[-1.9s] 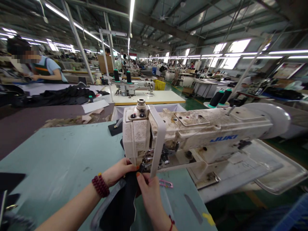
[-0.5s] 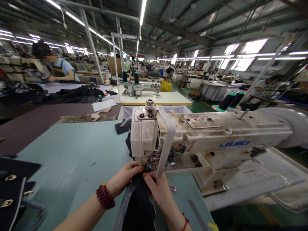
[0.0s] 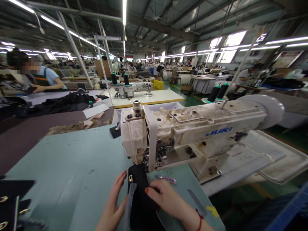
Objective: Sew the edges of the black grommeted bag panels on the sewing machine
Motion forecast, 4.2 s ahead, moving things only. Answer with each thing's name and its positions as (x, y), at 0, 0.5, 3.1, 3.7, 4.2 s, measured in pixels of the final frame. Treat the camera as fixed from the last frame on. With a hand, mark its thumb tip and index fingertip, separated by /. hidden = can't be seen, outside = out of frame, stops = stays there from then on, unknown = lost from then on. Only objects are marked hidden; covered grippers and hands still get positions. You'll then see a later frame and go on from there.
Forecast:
black grommeted bag panel with grey handle: (141, 202) (144, 203) (140, 194) (138, 191) (139, 190)
left hand: (129, 190)/(127, 172) (141, 182)/(143, 180) (141, 171)/(144, 165) (141, 161)/(143, 158) (140, 169)/(144, 171)
right hand: (146, 187)/(154, 197) (146, 189)/(153, 203) (145, 181)/(150, 194) (143, 169)/(148, 182) (143, 170)/(149, 182)

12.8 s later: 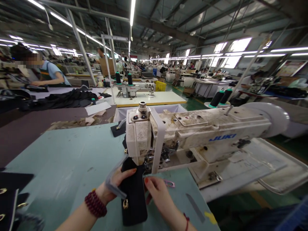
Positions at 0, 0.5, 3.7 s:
black grommeted bag panel with grey handle: (133, 192) (134, 190) (140, 185)
left hand: (137, 170)/(141, 166) (137, 168)/(142, 163) (143, 191)/(142, 174)
right hand: (146, 180)/(142, 190) (139, 174)/(142, 187) (147, 175)/(157, 184)

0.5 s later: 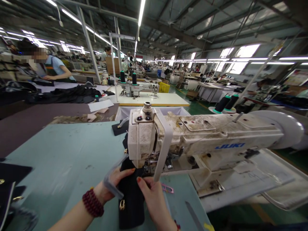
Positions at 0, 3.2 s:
black grommeted bag panel with grey handle: (131, 194) (138, 188)
left hand: (136, 170)/(141, 165) (141, 194)/(141, 176)
right hand: (138, 177)/(140, 191) (146, 179)/(156, 188)

